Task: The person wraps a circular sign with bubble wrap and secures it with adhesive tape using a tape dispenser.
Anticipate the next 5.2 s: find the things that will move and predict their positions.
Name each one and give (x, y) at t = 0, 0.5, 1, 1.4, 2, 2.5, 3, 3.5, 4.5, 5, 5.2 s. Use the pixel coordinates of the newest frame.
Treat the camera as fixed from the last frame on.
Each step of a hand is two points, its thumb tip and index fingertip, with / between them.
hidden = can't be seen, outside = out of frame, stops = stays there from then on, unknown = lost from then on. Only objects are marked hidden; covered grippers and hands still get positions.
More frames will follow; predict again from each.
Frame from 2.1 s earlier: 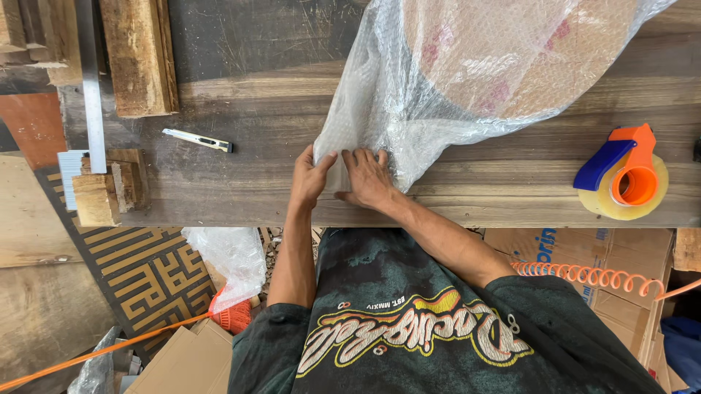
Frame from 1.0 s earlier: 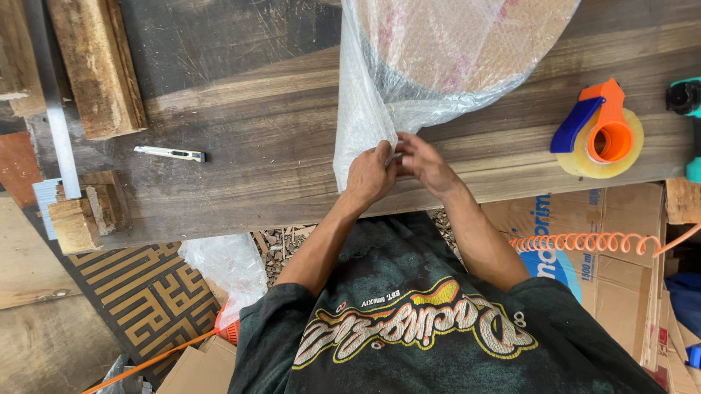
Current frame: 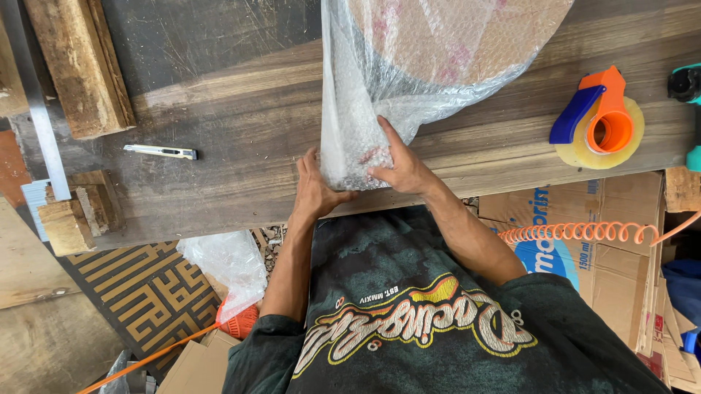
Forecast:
round sign in bubble wrap: (447, 39) (448, 34) (449, 30) (454, 26) (455, 22) (454, 23) (454, 18) (455, 24) (466, 38) stops
left hand: (356, 191)/(317, 151) (332, 169)/(307, 153) (262, 156)/(268, 165) (260, 161)/(252, 141) (272, 155)/(251, 148) (256, 162)/(268, 154) (270, 152)/(267, 154) (360, 158)/(353, 160) (394, 172)/(392, 168) (380, 192)/(375, 140) (381, 183)/(380, 143)
right hand: (374, 169)/(382, 116) (337, 166)/(338, 146) (308, 187)/(315, 136) (315, 180)/(293, 156) (310, 183)/(290, 176) (314, 166)/(306, 160) (317, 158)/(309, 152) (354, 141)/(358, 134) (388, 152)/(391, 144) (391, 160)/(394, 150) (391, 162)/(389, 146)

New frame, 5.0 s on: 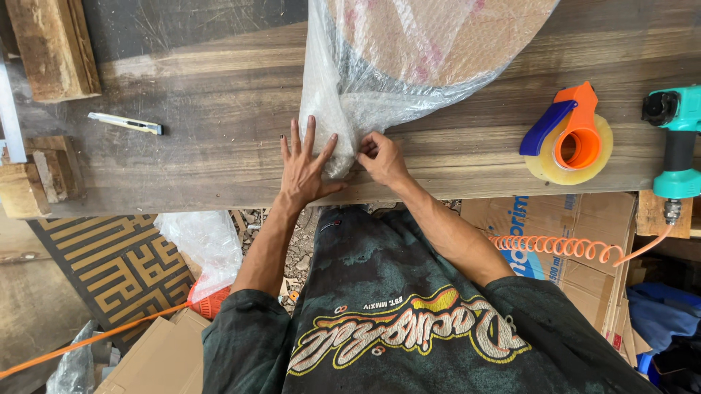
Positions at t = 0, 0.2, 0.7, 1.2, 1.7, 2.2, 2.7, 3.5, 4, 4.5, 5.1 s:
round sign in bubble wrap: (429, 39) (430, 37) (429, 23) (438, 19) (473, 17) (476, 15) (483, 1) (506, 2) (505, 18) stops
orange and blue tape dispenser with tape roll: (567, 138) (567, 138) (567, 138) (567, 138) (567, 138) (567, 138) (566, 139) (579, 146) (578, 187) (566, 204) (550, 191)
left hand: (343, 187)/(338, 134) (345, 178)/(344, 137) (368, 164)/(367, 136) (444, 173)/(452, 142) (489, 173)/(500, 141) (491, 169)/(511, 135) (496, 169)/(510, 134) (511, 147)/(518, 129) (514, 159)/(519, 138) (494, 209)/(499, 206) (410, 177)/(409, 184)
right hand: (357, 156)/(361, 146) (355, 158)/(355, 141) (344, 143)/(364, 130) (438, 137)/(451, 124) (503, 126)/(506, 126) (516, 131)/(515, 119) (525, 135)/(564, 122) (627, 173)/(623, 128) (627, 212)/(621, 165) (622, 238)/(592, 181) (597, 229)/(568, 179)

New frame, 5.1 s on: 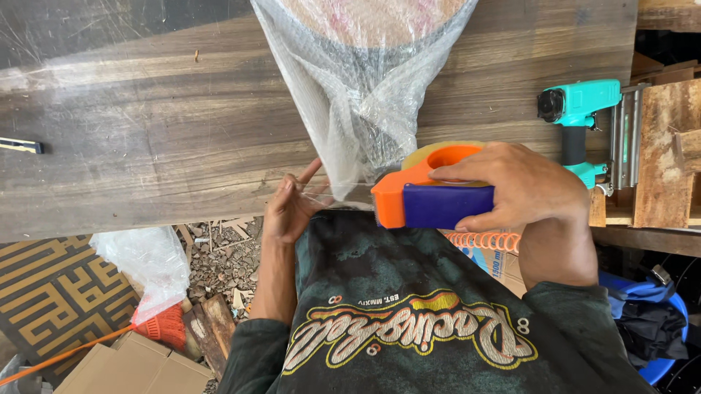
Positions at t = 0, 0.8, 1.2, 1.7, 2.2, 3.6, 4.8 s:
round sign in bubble wrap: (364, 27) (362, 24) (362, 23) (364, 12) (362, 8) outside outside
orange and blue tape dispenser with tape roll: (433, 190) (487, 157) (494, 145) (506, 140) (504, 125) (489, 113) (494, 103)
left hand: (294, 183)/(294, 190) (356, 155)/(354, 163) (373, 148)/(365, 142) (399, 158)/(384, 118) (415, 128)/(418, 116) (421, 119)/(417, 119) (405, 115)/(423, 81)
right hand: (456, 228)/(432, 178) (505, 183)/(488, 139) (508, 166)/(495, 122) (520, 157)/(511, 118) (511, 140)/(505, 105) (492, 133)/(483, 103) (463, 117)/(496, 97)

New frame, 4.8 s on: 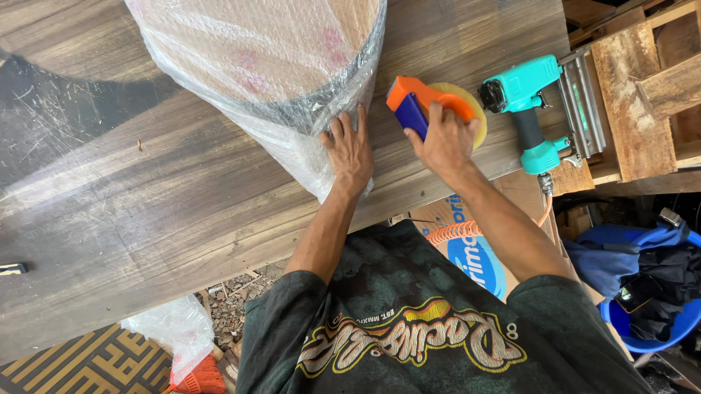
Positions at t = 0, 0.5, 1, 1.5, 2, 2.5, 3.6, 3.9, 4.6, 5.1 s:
round sign in bubble wrap: (261, 46) (263, 50) (264, 54) (262, 50) (143, 114) (138, 117) (122, 97) (130, 96) (134, 135) (134, 135)
orange and blue tape dispenser with tape roll: (434, 112) (433, 136) (433, 136) (433, 136) (433, 136) (433, 136) (436, 133) (434, 131) (413, 155) (363, 121)
left hand: (354, 143)/(360, 107) (359, 134)/(353, 112) (291, 147)/(257, 113) (261, 160)/(257, 150) (266, 188)/(263, 173) (270, 180)/(263, 178) (320, 143)/(308, 125) (379, 140)/(381, 127) (376, 143)/(383, 148) (250, 210)/(256, 206)
right hand: (409, 132)/(434, 107) (378, 164)/(400, 137) (300, 189)/(348, 121) (319, 178)/(336, 120) (323, 180)/(296, 128) (279, 169)/(289, 162) (393, 158)/(422, 128) (411, 163)/(434, 131) (419, 196)/(421, 136) (389, 160)/(356, 111)

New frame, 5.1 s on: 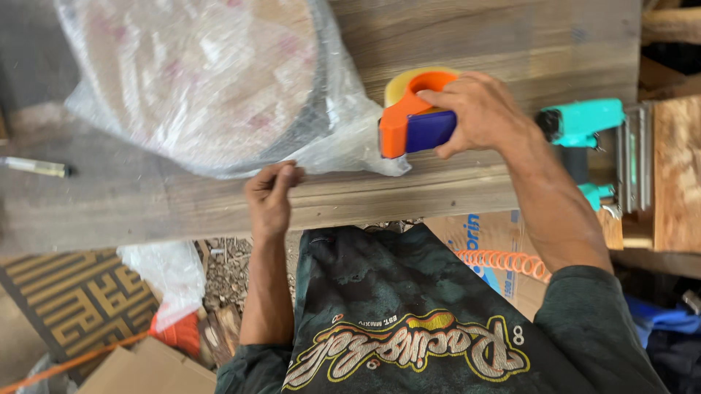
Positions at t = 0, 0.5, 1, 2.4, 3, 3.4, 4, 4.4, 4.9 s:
round sign in bubble wrap: (203, 60) (203, 60) (203, 60) (201, 92) (198, 83) (191, 77) (188, 71) (187, 58) (192, 52)
orange and blue tape dispenser with tape roll: (421, 114) (329, 161) (317, 182) (314, 152) (279, 126) (287, 124) (322, 122) (372, 92) (376, 97)
left hand: (295, 167)/(301, 164) (212, 198)/(212, 194) (210, 189)/(211, 183) (258, 157)/(249, 144) (271, 141)/(265, 113) (263, 137)/(258, 109) (265, 137)/(257, 112) (269, 136)/(259, 110) (318, 125)/(308, 101)
right hand: (437, 156)/(419, 100) (344, 207)/(329, 152) (313, 226)/(305, 177) (303, 192)/(304, 142) (281, 158)/(279, 99) (279, 124)/(342, 116) (321, 124)/(339, 106) (368, 99)/(389, 84) (363, 109)/(388, 90)

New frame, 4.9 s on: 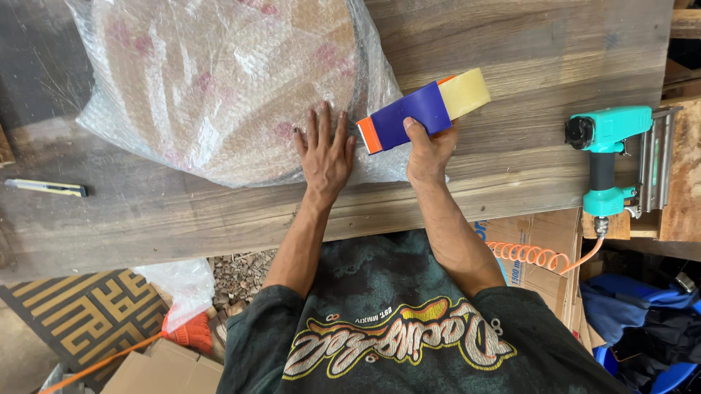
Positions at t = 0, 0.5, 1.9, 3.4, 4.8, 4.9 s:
round sign in bubble wrap: (228, 68) (227, 75) (228, 63) (233, 51) (201, 44) (199, 45)
orange and blue tape dispenser with tape roll: (422, 112) (426, 112) (519, 89) (507, 95) (512, 96) (502, 94)
left hand: (354, 137)/(344, 113) (352, 135)/(342, 109) (410, 122)/(403, 100) (465, 147)/(430, 144) (423, 146)/(406, 94) (417, 146)/(405, 94)
right hand: (404, 122)/(431, 103) (414, 117)/(438, 102) (521, 82)/(538, 76) (464, 122)/(496, 92) (470, 109)/(506, 81) (464, 122)/(494, 90)

